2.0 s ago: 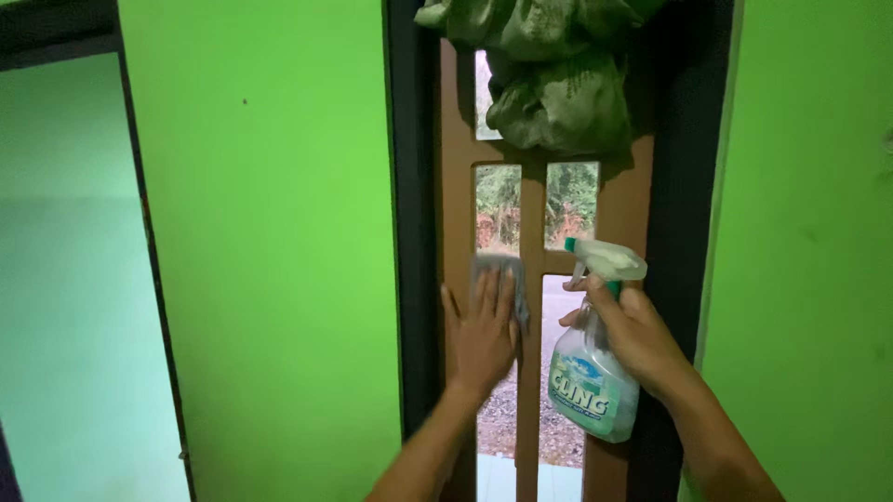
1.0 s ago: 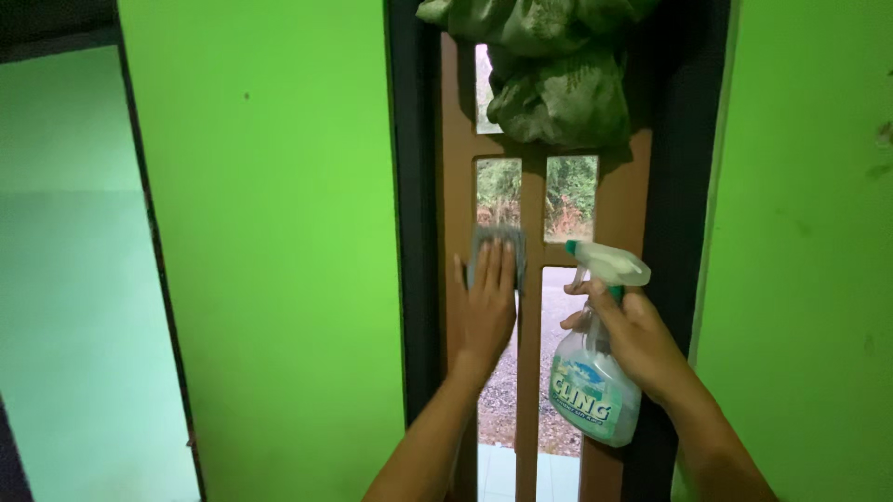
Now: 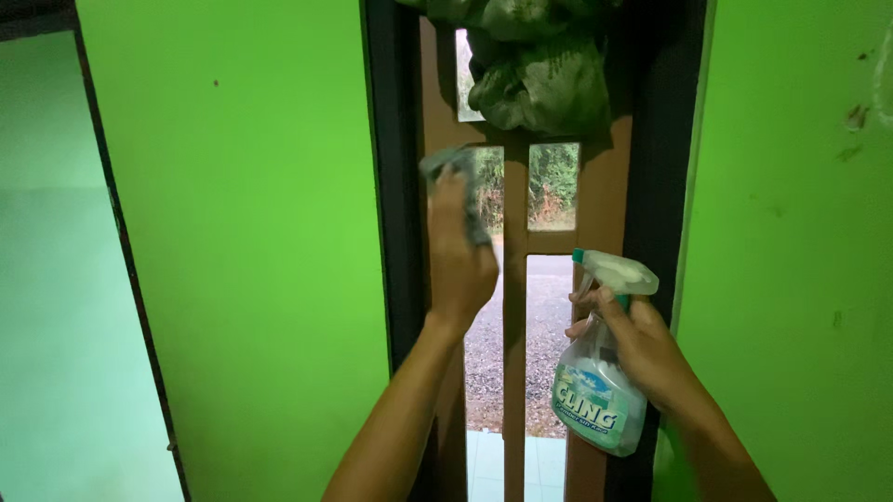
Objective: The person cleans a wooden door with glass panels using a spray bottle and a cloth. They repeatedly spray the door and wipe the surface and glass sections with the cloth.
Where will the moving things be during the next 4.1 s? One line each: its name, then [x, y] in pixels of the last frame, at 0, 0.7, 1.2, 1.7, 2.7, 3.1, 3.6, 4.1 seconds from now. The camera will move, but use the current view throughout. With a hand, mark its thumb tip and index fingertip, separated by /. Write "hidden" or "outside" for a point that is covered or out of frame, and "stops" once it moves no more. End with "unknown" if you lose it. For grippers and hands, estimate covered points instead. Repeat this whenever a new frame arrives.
Cling spray bottle: [601, 371] [598, 373] [595, 376] [588, 366] [584, 366] [581, 364] [584, 369] [586, 372]
gray cleaning cloth: [460, 184] [496, 189] [503, 205] [499, 236] [498, 271] [509, 205] [508, 186] [499, 220]
left hand: [474, 225]/[457, 178] [537, 233]/[498, 187] [515, 241]/[503, 199] [515, 279]/[504, 232] [511, 309]/[505, 264] [519, 253]/[513, 210] [517, 233]/[511, 188] [510, 262]/[504, 219]
right hand: [605, 289]/[583, 300] [595, 297]/[584, 288] [590, 298]/[577, 289] [589, 291]/[574, 290] [593, 284]/[572, 284] [590, 282]/[562, 291] [593, 286]/[570, 284] [585, 293]/[568, 294]

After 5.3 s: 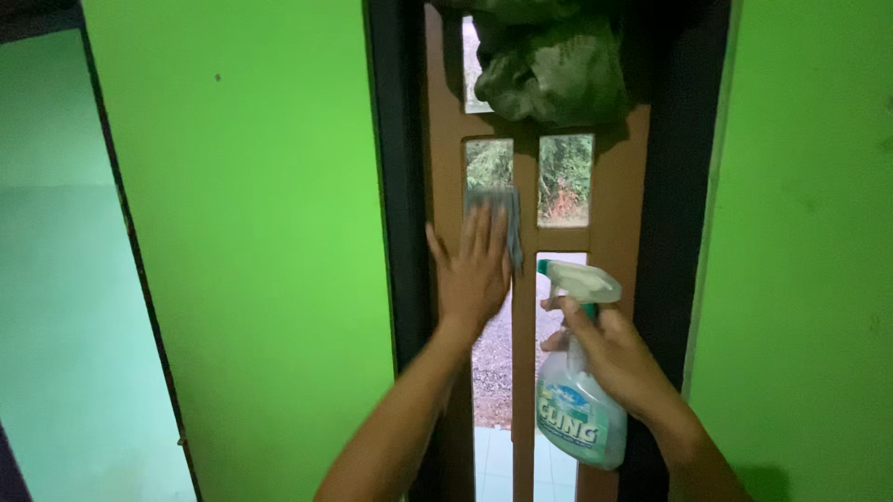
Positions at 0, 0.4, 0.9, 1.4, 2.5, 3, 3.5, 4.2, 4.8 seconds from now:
Cling spray bottle: [579, 381] [571, 375] [572, 369] [570, 359] [569, 365] [576, 362] [575, 368] [577, 369] [571, 361]
gray cleaning cloth: [494, 216] [493, 293] [503, 203] [499, 178] [498, 169] [495, 202] [494, 217] [494, 173] [499, 177]
left hand: [503, 256]/[499, 209] [507, 327]/[501, 281] [513, 249]/[506, 205] [510, 225]/[503, 178] [509, 217]/[502, 168] [508, 246]/[500, 198] [506, 260]/[500, 210] [506, 216]/[500, 167] [510, 222]/[502, 175]
right hand: [567, 299]/[555, 310] [566, 296]/[548, 295] [568, 288]/[549, 288] [574, 282]/[550, 287] [574, 286]/[547, 290] [578, 279]/[559, 276] [569, 288]/[555, 287] [569, 290]/[553, 287] [569, 285]/[554, 295]

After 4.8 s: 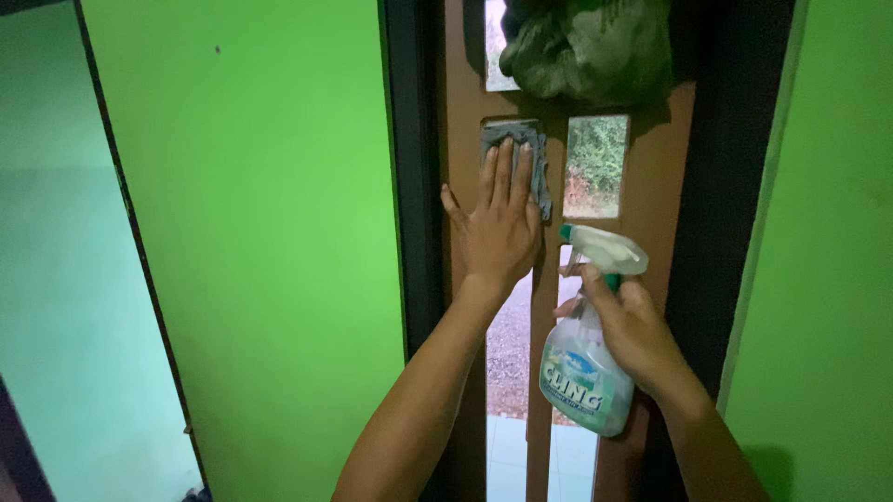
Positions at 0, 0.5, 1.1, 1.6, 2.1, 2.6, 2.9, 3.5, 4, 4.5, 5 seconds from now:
Cling spray bottle: [589, 350] [588, 354] [595, 354] [603, 357] [593, 362] [598, 365] [601, 378] [599, 401] [570, 421] [566, 380] [518, 386]
gray cleaning cloth: [516, 156] [511, 166] [509, 165] [507, 229] [511, 269] [512, 286] [514, 155] [503, 320] [528, 329] [536, 288] [577, 304]
left hand: [526, 204]/[519, 154] [519, 217]/[517, 168] [519, 216]/[515, 169] [518, 266]/[512, 222] [524, 304]/[519, 257] [525, 325]/[519, 277] [523, 202]/[520, 150] [492, 314]/[508, 285] [528, 329]/[530, 313] [589, 402]/[545, 302] [517, 354]/[510, 302]
right hand: [589, 271]/[571, 281] [587, 271]/[567, 272] [597, 271]/[576, 267] [593, 277]/[577, 286] [585, 283]/[566, 290] [600, 283]/[578, 277] [604, 297]/[583, 287] [600, 312]/[573, 320] [580, 320]/[549, 335] [553, 295]/[538, 302] [587, 312]/[592, 276]

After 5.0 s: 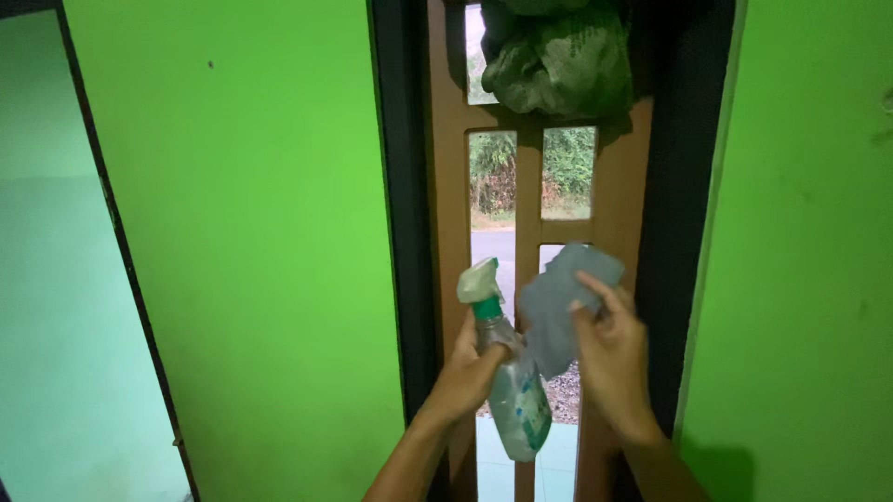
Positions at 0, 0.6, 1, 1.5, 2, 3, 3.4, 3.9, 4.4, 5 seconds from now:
Cling spray bottle: [509, 379] [494, 340] [499, 311] [484, 298] [480, 311] [480, 322] [478, 321] [476, 316] [474, 325] [474, 324]
gray cleaning cloth: [562, 303] [593, 179] [563, 163] [581, 156] [572, 169] [570, 202] [570, 183] [565, 211] [566, 199] [578, 151]
left hand: [508, 350]/[501, 302] [500, 309]/[484, 258] [505, 280]/[493, 230] [487, 265]/[486, 219] [487, 279]/[487, 236] [482, 287]/[487, 248] [486, 283]/[490, 250] [483, 285]/[487, 251] [479, 286]/[484, 248] [478, 292]/[485, 254]
right hand: [571, 310]/[575, 277] [556, 219]/[563, 186] [545, 194]/[555, 151] [553, 200]/[566, 164] [553, 206]/[560, 170] [548, 246]/[558, 198] [556, 228]/[565, 178] [546, 256]/[558, 210] [554, 239]/[558, 201] [569, 198]/[571, 162]

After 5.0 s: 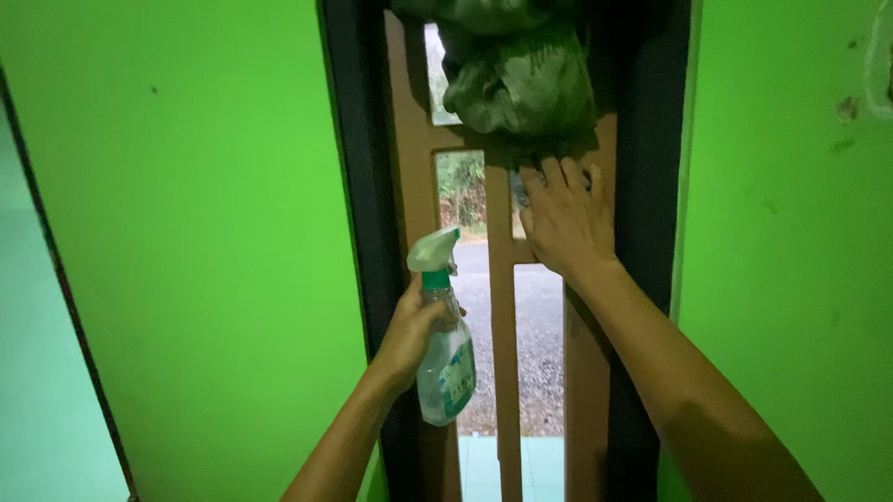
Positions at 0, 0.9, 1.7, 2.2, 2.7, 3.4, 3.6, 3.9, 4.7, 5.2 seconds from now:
Cling spray bottle: [445, 346] [443, 352] [447, 372] [487, 404] [481, 407] [536, 395] [535, 391] [535, 375] [538, 372] [539, 380]
gray cleaning cloth: [539, 167] [531, 171] [560, 275] [561, 319] [505, 325] [463, 330] [437, 249] [480, 238] [467, 184] [477, 215]
left hand: [447, 313]/[454, 273] [443, 320]/[448, 277] [447, 341]/[451, 296] [478, 389]/[512, 320] [495, 375]/[497, 340] [460, 326]/[459, 293] [451, 277]/[454, 250] [507, 252]/[488, 223] [474, 227]/[476, 178] [484, 254]/[454, 193]
right hand: [533, 214]/[532, 178] [535, 203]/[539, 174] [520, 225]/[527, 228] [576, 303]/[543, 267] [532, 355]/[535, 317] [531, 317]/[525, 306] [538, 312]/[533, 303] [549, 297]/[535, 284] [551, 301]/[539, 287] [551, 305]/[540, 289]

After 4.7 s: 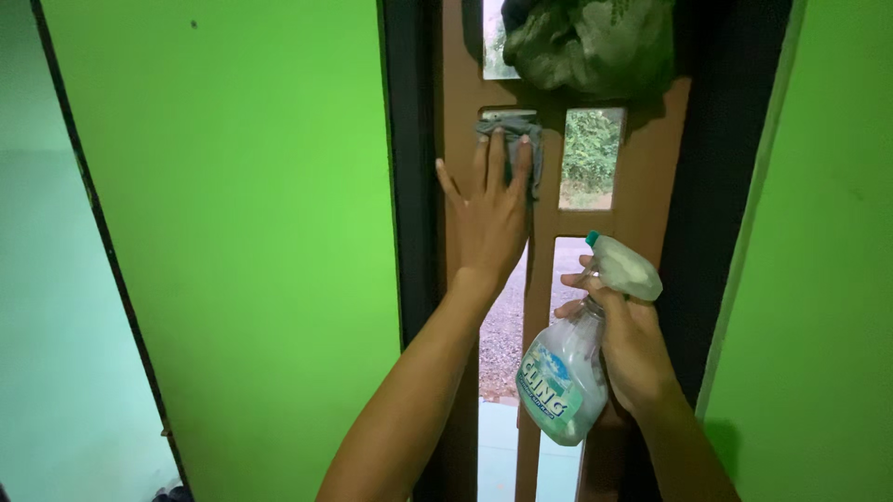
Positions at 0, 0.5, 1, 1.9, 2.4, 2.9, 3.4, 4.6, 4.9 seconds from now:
Cling spray bottle: [572, 354] [573, 363] [568, 366] [584, 351] [587, 343] [582, 338] [585, 339] [585, 348] [584, 351]
gray cleaning cloth: [511, 144] [519, 179] [527, 259] [514, 155] [514, 219] [514, 197] [507, 142] [515, 140] [508, 251]
left hand: [513, 192]/[521, 137] [522, 223]/[496, 152] [534, 234]/[518, 189] [526, 203]/[519, 154] [558, 257]/[524, 200] [556, 238]/[533, 188] [554, 186]/[522, 134] [559, 186]/[524, 137] [557, 283]/[521, 234]
right hand: [595, 281]/[581, 264] [594, 285]/[582, 266] [588, 286]/[572, 266] [601, 275]/[585, 255] [606, 267]/[592, 248] [594, 266]/[586, 247] [591, 266]/[582, 247] [598, 265]/[584, 249] [590, 266]/[567, 267]

